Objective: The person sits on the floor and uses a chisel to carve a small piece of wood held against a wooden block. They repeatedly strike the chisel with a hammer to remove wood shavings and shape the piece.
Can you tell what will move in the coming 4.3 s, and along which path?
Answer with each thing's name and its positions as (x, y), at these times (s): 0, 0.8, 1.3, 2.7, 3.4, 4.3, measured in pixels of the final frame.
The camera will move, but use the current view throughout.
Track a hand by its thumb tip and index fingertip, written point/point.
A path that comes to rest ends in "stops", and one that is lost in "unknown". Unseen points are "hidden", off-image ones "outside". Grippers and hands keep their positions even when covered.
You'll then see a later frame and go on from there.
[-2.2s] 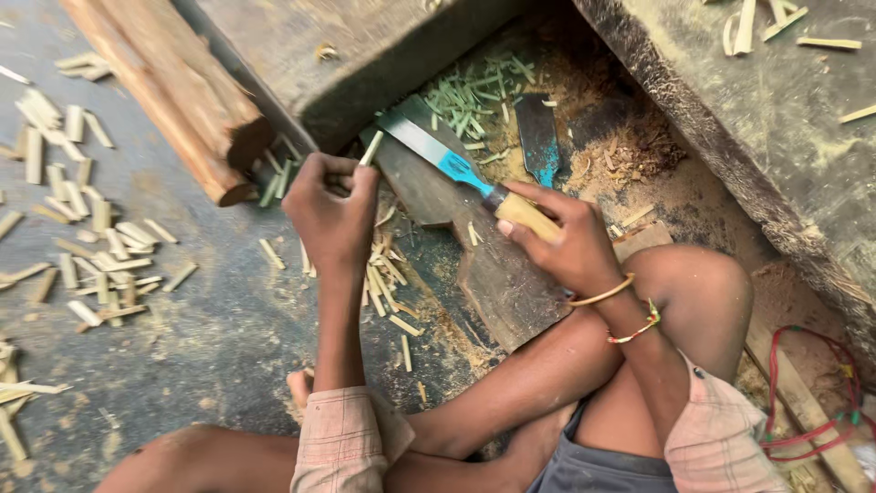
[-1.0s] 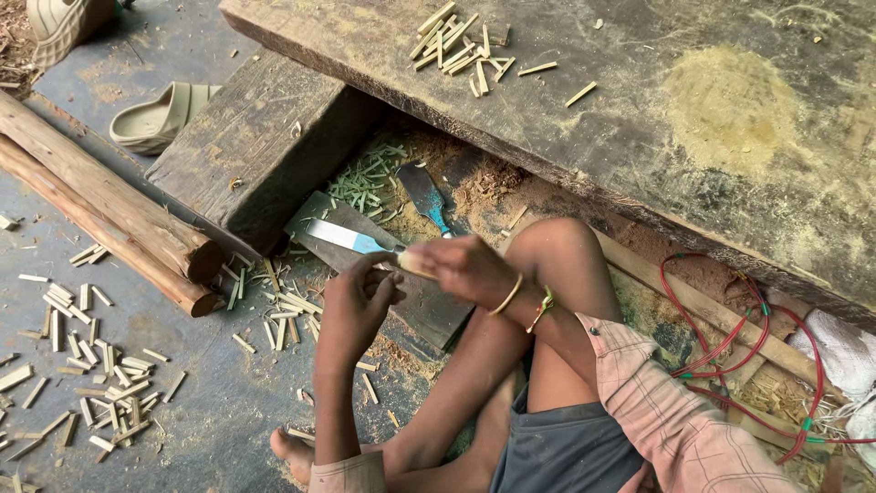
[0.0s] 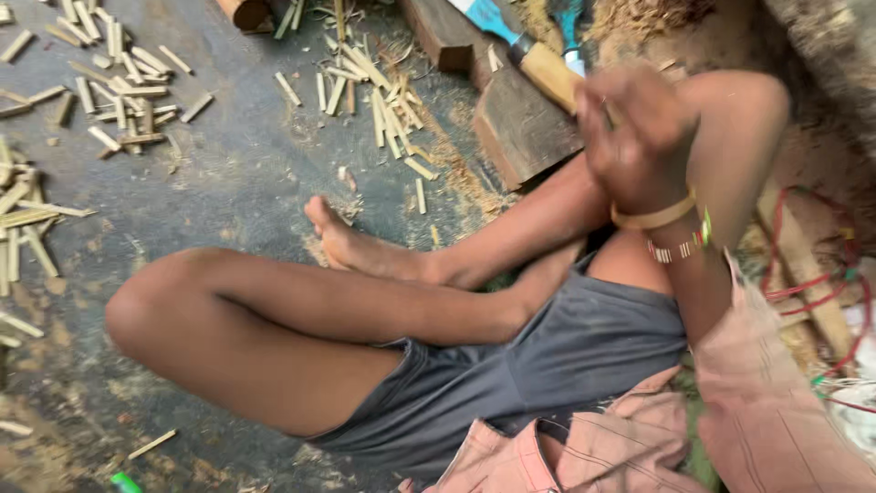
blue chisel with wooden handle: (509, 38) (509, 38) (509, 38) outside outside outside
left hand: (573, 365)/(608, 305) (674, 479)/(733, 431) (85, 252)/(5, 161) outside outside outside
right hand: (587, 97)/(588, 93) (616, 127)/(608, 106) (573, 139)/(561, 113) (528, 88)/(525, 25) (563, 32)/outside (539, 46)/outside

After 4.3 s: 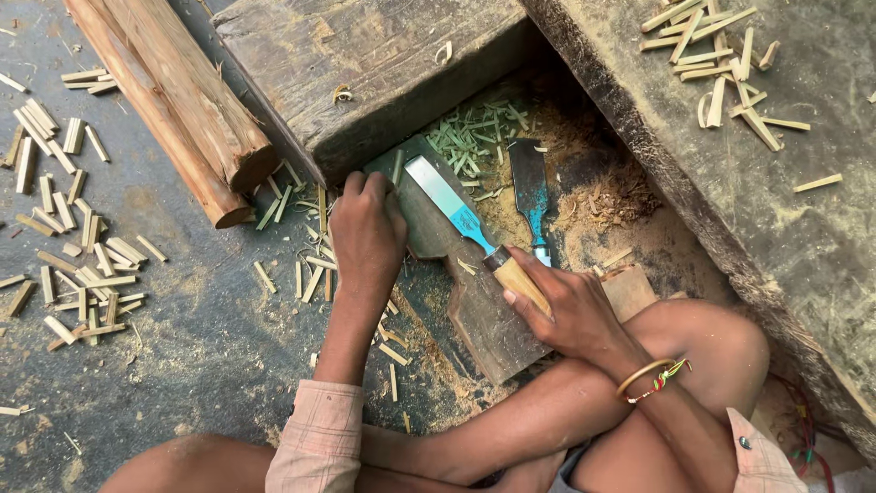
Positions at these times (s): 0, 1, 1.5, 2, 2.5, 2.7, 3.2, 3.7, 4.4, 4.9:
blue chisel with wooden handle: (486, 246) (468, 250) (479, 269) (495, 281) (515, 268) (520, 269) (490, 264) (483, 251) (491, 246) (483, 245)
left hand: (387, 199)/(384, 191) (405, 182)/(392, 173) (399, 194)/(385, 185) (399, 191)/(380, 183) (404, 190)/(384, 188) (405, 194)/(381, 192) (398, 193)/(385, 199) (389, 197)/(395, 179) (394, 196)/(386, 196) (382, 193)/(382, 194)

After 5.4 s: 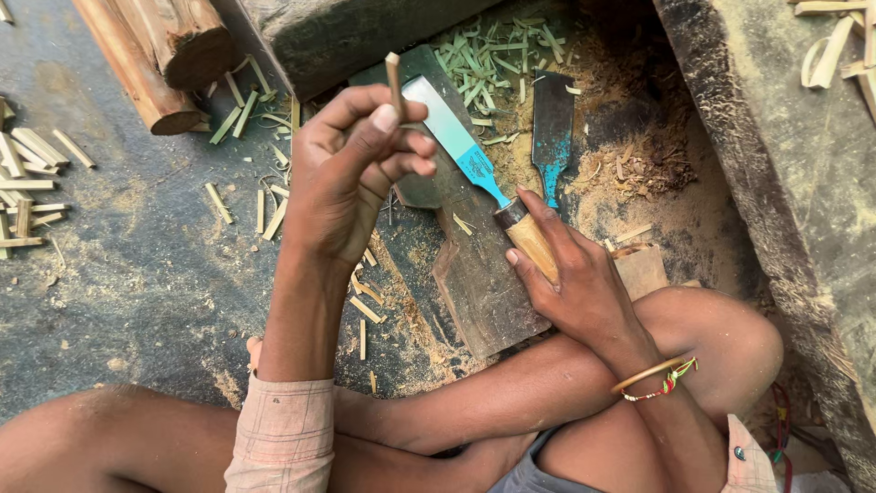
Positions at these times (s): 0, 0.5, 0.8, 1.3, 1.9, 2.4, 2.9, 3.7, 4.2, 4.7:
blue chisel with wooden handle: (500, 199) (501, 198) (502, 199) (494, 200) (486, 198) (487, 197) (478, 201) (483, 199) (477, 183) (478, 213)
left hand: (388, 111)/(404, 103) (387, 112)/(388, 98) (377, 117)/(368, 114) (371, 109)/(359, 110) (373, 114)/(373, 127) (377, 116)/(366, 125) (395, 122)/(387, 134) (386, 125)/(380, 139) (382, 138)/(377, 145) (381, 134)/(375, 145)
right hand: (513, 256)/(525, 185) (514, 253)/(524, 187) (515, 252)/(526, 187) (507, 252)/(517, 189) (500, 249)/(505, 183) (503, 248)/(503, 184) (491, 247)/(494, 190) (503, 241)/(496, 186) (494, 225)/(492, 169) (492, 257)/(494, 206)

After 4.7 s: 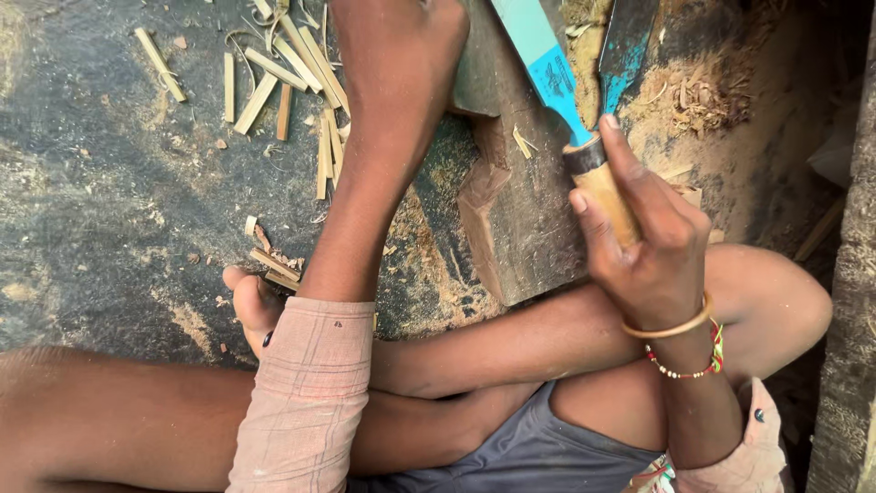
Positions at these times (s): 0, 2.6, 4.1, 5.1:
blue chisel with wooden handle: (578, 131) (558, 110) (583, 108) (584, 130)
right hand: (578, 191)/(613, 126) (556, 171)/(591, 96) (585, 181)/(612, 109) (591, 197)/(624, 126)

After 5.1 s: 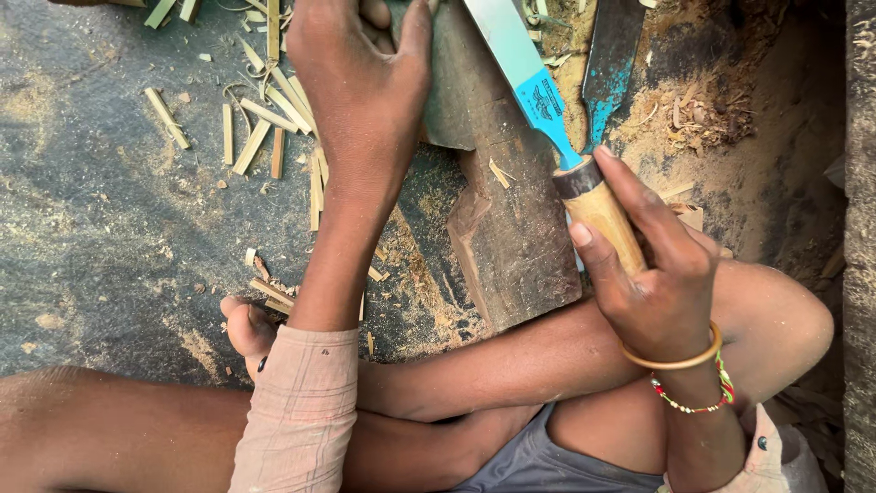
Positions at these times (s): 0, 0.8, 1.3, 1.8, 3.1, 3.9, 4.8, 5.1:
blue chisel with wooden handle: (568, 156) (561, 160) (550, 160) (530, 122) (568, 162) (578, 136) (552, 159) (546, 154)
right hand: (578, 220)/(605, 152) (573, 223)/(595, 156) (562, 218)/(578, 152) (541, 190)/(560, 126) (582, 224)/(599, 159) (576, 205)/(604, 143) (561, 222)/(587, 161) (555, 215)/(579, 147)

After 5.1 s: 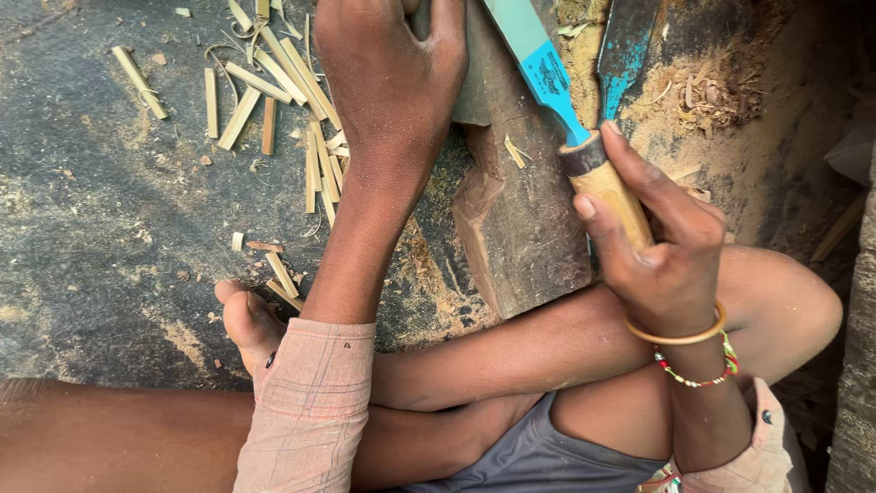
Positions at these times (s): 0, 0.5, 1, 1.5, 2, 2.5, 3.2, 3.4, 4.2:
blue chisel with wooden handle: (575, 130) (557, 114) (558, 132) (552, 116) (549, 105) (606, 110) (595, 115) (593, 122) (581, 133)
left hand: outside/(416, 31) outside outside outside outside outside outside outside outside
right hand: (582, 195)/(611, 123) (571, 187)/(597, 112) (563, 190)/(595, 120) (563, 178)/(587, 102) (559, 176)/(587, 106) (604, 188)/(640, 112) (593, 190)/(633, 116) (593, 195)/(632, 120) (583, 204)/(618, 130)

